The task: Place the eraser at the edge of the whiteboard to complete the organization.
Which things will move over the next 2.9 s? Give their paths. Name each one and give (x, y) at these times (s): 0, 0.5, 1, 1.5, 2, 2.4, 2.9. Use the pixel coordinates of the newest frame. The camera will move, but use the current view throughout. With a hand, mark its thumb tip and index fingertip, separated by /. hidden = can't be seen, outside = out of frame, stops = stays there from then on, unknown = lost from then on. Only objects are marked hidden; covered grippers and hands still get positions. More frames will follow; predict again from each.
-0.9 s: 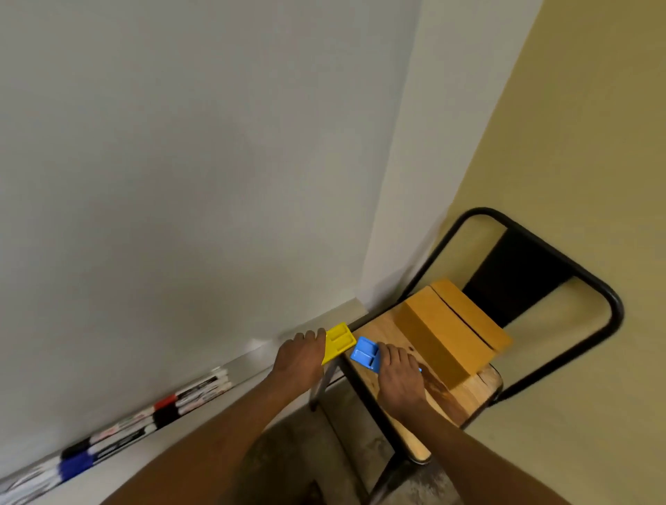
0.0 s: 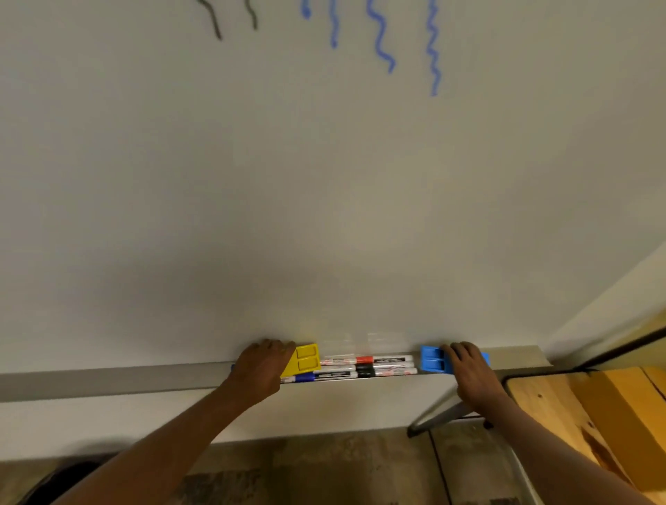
yellow whiteboard eraser: (291, 360) (216, 369) (190, 374) (198, 375) stops
left hand: (264, 400)/(280, 364) (177, 408)/(201, 369) (151, 405)/(179, 370) (159, 412)/(185, 373) (162, 407)/(183, 375) (163, 408)/(179, 380) (168, 416)/(181, 386)
right hand: (471, 395)/(447, 358) (460, 388)/(438, 355) (462, 384)/(439, 350) (455, 381)/(435, 347) (463, 391)/(441, 357) (458, 397)/(442, 357) (450, 383)/(439, 350)

